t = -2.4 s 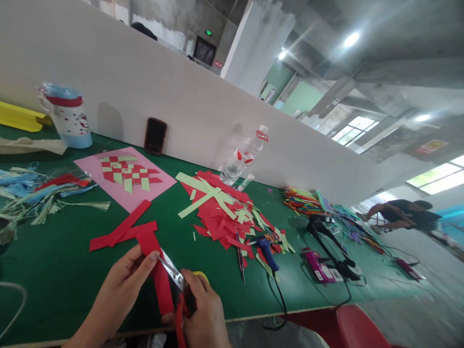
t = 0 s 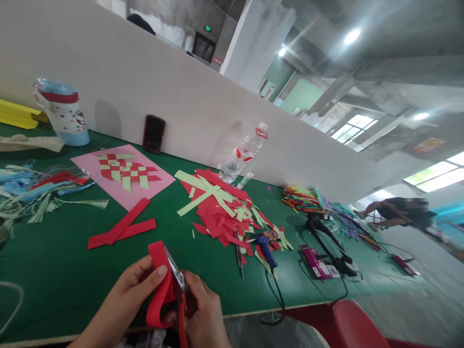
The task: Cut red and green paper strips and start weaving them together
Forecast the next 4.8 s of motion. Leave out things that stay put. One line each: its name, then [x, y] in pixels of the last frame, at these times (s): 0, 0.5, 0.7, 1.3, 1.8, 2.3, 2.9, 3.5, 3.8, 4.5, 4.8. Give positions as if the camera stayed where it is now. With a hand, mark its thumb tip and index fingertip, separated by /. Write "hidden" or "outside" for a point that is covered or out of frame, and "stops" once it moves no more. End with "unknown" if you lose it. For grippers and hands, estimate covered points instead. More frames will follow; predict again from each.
scissors with red and yellow handles: [181, 281] [186, 280] [201, 265] [222, 246] [225, 248] [225, 248] [225, 248] [225, 248] [223, 249] [229, 246] [220, 266]
red paper strip: [162, 282] [166, 292] [163, 277] [157, 276] [158, 294] [157, 242] [157, 236] [170, 225] [177, 219] stops
red paper strip: [128, 220] [128, 220] [128, 220] [128, 220] [128, 220] [131, 215] [136, 206] [176, 244] [177, 239] [168, 236] [168, 234]
left hand: [171, 264]/[170, 271] [167, 263]/[171, 263] [163, 258]/[168, 257] [164, 250]/[163, 257] [178, 269]/[171, 278] [117, 227]/[119, 229] [128, 224]/[129, 214] [175, 256]/[165, 267] [179, 249]/[174, 256] [176, 249]/[171, 247] [176, 245]/[172, 237]
right hand: [168, 303]/[172, 275] [180, 300]/[181, 267] [197, 285]/[202, 252] [230, 266]/[223, 246] [171, 245]/[168, 247] [167, 210]/[167, 212] [165, 211]/[165, 213] [166, 237]/[169, 237] [221, 260]/[219, 246] [235, 270]/[237, 246] [212, 289]/[220, 252]

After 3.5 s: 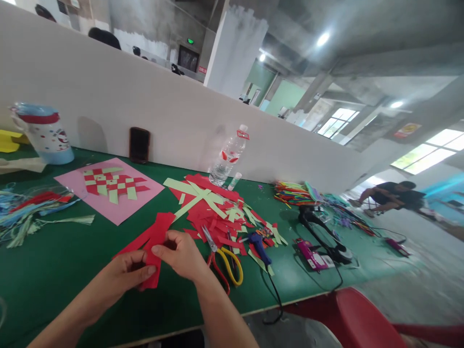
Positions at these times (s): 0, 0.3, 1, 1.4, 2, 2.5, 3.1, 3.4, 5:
scissors with red and yellow handles: [215, 250] [214, 251] [221, 247] [210, 269] [184, 283] [183, 285] stops
red paper strip: [156, 249] [158, 245] [149, 242] [147, 240] [143, 235] [144, 235] [144, 235] [147, 237] [154, 245]
left hand: [160, 262]/[152, 276] [165, 255]/[162, 263] [161, 256]/[159, 255] [160, 252]/[159, 245] [161, 252]/[161, 246] [162, 254]/[162, 248] [165, 257]/[165, 254] [165, 260]/[165, 257] [173, 273]/[171, 268]
right hand: [151, 245]/[155, 244] [213, 262]/[210, 249] [228, 271]/[229, 247] [203, 293]/[210, 254] [182, 315]/[186, 269] [179, 317]/[184, 273] [176, 318]/[183, 274] [177, 321]/[183, 274] [173, 321]/[182, 277]

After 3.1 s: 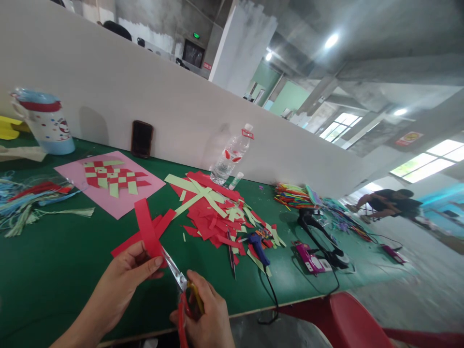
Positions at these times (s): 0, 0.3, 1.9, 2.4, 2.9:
red paper strip: [147, 231] [150, 233] [156, 243] hidden hidden
left hand: [167, 254]/[166, 251] [167, 257]/[165, 254] [174, 270]/[171, 265] unknown

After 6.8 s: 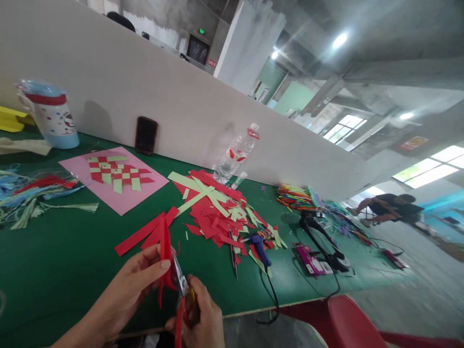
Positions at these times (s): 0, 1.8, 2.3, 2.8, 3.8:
scissors with red and yellow handles: [183, 287] [216, 257] [223, 260] [223, 260] [216, 256]
red paper strip: hidden [150, 269] [162, 270] [157, 265] [145, 287]
right hand: [164, 312]/[182, 277] [221, 267]/[215, 252] [180, 230]/[180, 238] [183, 225]/[184, 234] [222, 277]/[222, 255]

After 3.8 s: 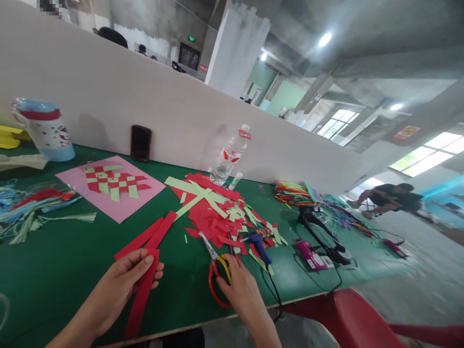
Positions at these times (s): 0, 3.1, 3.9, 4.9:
scissors with red and yellow handles: [215, 257] [224, 259] hidden hidden
red paper strip: [162, 232] [162, 232] [162, 232] [164, 209]
red paper strip: [144, 292] hidden [169, 244] [167, 248]
right hand: [223, 278]/[221, 255] [231, 279]/[226, 259] [182, 217]/[182, 221] [188, 213]/[185, 206]

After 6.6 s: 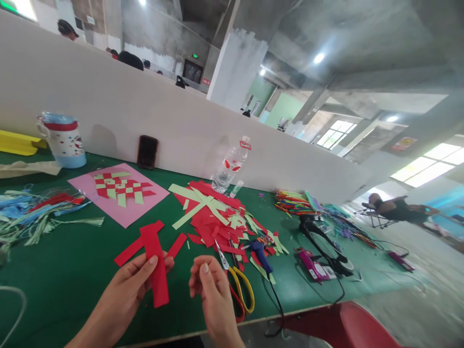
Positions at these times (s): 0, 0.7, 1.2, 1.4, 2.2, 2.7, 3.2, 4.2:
scissors with red and yellow handles: [227, 268] [227, 268] [227, 268] [227, 268] [227, 268] [226, 266] [207, 274] [177, 283]
red paper strip: [156, 265] [150, 302] [157, 260] [151, 268] [158, 257] [148, 249] [147, 249] [150, 256]
left hand: [163, 256]/[164, 256] [163, 274]/[163, 286] [163, 250]/[156, 254] [154, 234]/[149, 236] [167, 252]/[166, 255] [157, 244]/[158, 245] [157, 244]/[156, 245] [161, 253]/[158, 255]
right hand: [200, 264]/[190, 267] [190, 258]/[178, 259] [152, 286]/[156, 307] [147, 290]/[154, 312] [202, 276]/[198, 277] [232, 285]/[231, 264] [210, 300]/[212, 261] [184, 306]/[182, 274]

